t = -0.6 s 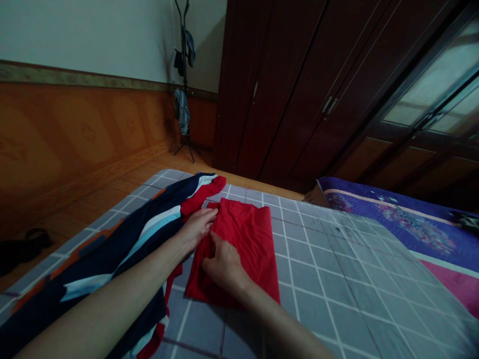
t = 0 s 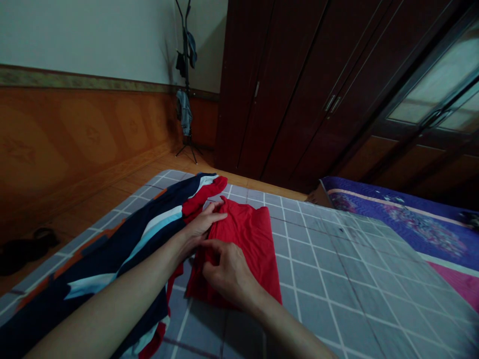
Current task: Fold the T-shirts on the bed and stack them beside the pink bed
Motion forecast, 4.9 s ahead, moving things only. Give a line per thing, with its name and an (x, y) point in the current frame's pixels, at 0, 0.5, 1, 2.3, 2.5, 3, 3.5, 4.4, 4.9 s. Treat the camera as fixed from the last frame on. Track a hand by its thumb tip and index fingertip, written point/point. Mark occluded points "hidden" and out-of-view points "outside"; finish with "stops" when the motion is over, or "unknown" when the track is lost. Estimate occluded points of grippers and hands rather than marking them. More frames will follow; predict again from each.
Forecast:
red T-shirt: (241, 245) (242, 246) (241, 246) (235, 255) (235, 256) (235, 255) (235, 256) (236, 252) (235, 251)
left hand: (229, 214)/(227, 203) (226, 217)/(228, 201) (220, 217)/(224, 201) (230, 240)/(223, 209) (228, 241)/(220, 211) (231, 241)/(219, 212) (231, 240)/(220, 213) (232, 241)/(217, 212) (232, 240)/(223, 210)
right hand: (210, 266)/(194, 247) (205, 272)/(193, 261) (206, 267)/(193, 255) (243, 224)/(247, 208) (228, 235)/(228, 217) (225, 224)/(225, 209) (219, 222)/(219, 205) (254, 234)/(261, 217) (258, 313)/(260, 264)

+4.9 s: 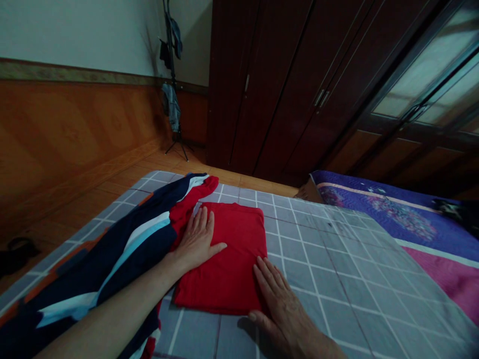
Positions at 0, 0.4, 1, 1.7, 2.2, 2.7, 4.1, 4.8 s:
left hand: (224, 242)/(214, 212) (255, 337)/(253, 312) (263, 332)/(271, 309) (262, 335)/(283, 304) (260, 353)/(277, 298) (261, 333)/(277, 297) (213, 247)/(211, 252) (191, 247)/(186, 254)
right hand: (251, 315)/(252, 266) (262, 218)/(263, 220) (257, 210)/(262, 204) (258, 233)/(266, 205) (254, 224)/(268, 200) (240, 245)/(240, 221) (207, 203)/(209, 205) (216, 193)/(219, 196)

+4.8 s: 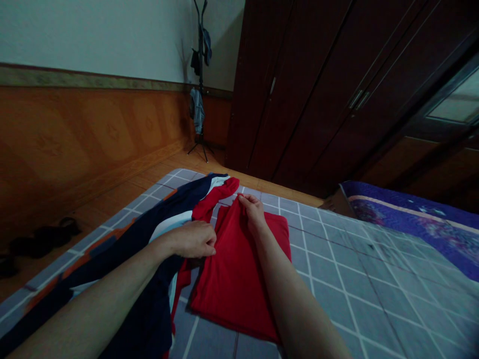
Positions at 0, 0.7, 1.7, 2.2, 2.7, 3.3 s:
left hand: (211, 251)/(204, 257) (213, 236)/(207, 245) (212, 241)/(207, 248) (237, 261)/(243, 234) (229, 236)/(226, 223) (229, 234)/(222, 223)
right hand: (239, 196)/(240, 199) (233, 198)/(233, 200) (232, 199)/(229, 199) (229, 200)/(227, 201) (230, 195)/(231, 188) (297, 287)/(297, 281)

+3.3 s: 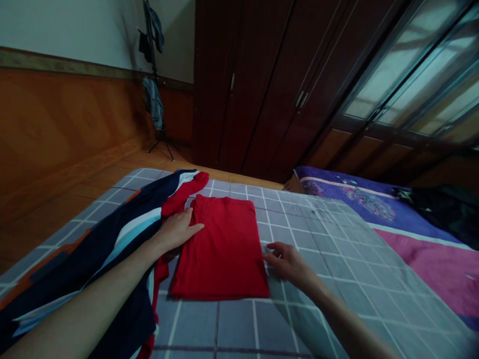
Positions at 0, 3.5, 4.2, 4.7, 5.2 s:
red T-shirt: (223, 244) (381, 265) (383, 258) stops
navy T-shirt with light blue stripes: (105, 249) (105, 249) (105, 249) (105, 282) (103, 302)
left hand: (203, 223)/(195, 215) (213, 236)/(207, 227) (179, 209)/(174, 201) (163, 202)/(155, 198) (177, 179)/(174, 189)
right hand: (263, 252)/(263, 249) (342, 272)/(348, 259) (350, 288)/(337, 267) unknown

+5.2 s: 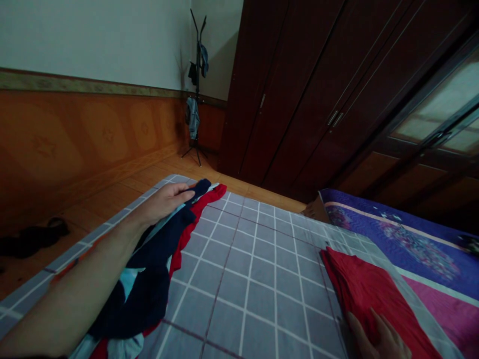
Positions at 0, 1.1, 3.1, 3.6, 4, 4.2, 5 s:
navy T-shirt with light blue stripes: (148, 264) (260, 291) (303, 203) (252, 274) (252, 277) (267, 263) (308, 193)
left hand: (197, 194)/(194, 200) (253, 251)/(261, 245) (210, 161)/(211, 160) (229, 330)/(236, 305) (199, 292)/(219, 294) (186, 254)/(207, 250) (236, 127)/(245, 125)

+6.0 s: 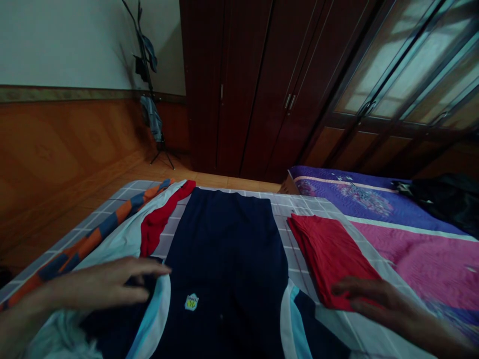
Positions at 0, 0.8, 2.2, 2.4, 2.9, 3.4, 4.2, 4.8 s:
navy T-shirt with light blue stripes: (227, 274) (227, 254) (231, 251) (231, 255) (231, 252) (232, 254) (230, 252) (233, 264)
left hand: (146, 284)/(165, 270) (191, 196)/(190, 199) (188, 197)/(191, 182) (188, 201)/(192, 192) (194, 202)/(203, 200) (192, 199)/(191, 192) (205, 213)/(206, 200) (202, 210)/(202, 199)
right hand: (351, 309)/(337, 294) (266, 202)/(269, 205) (274, 192)/(274, 189) (270, 198)/(269, 196) (263, 206)/(262, 206) (269, 199)/(266, 198) (246, 207)/(247, 196) (226, 223)/(229, 208)

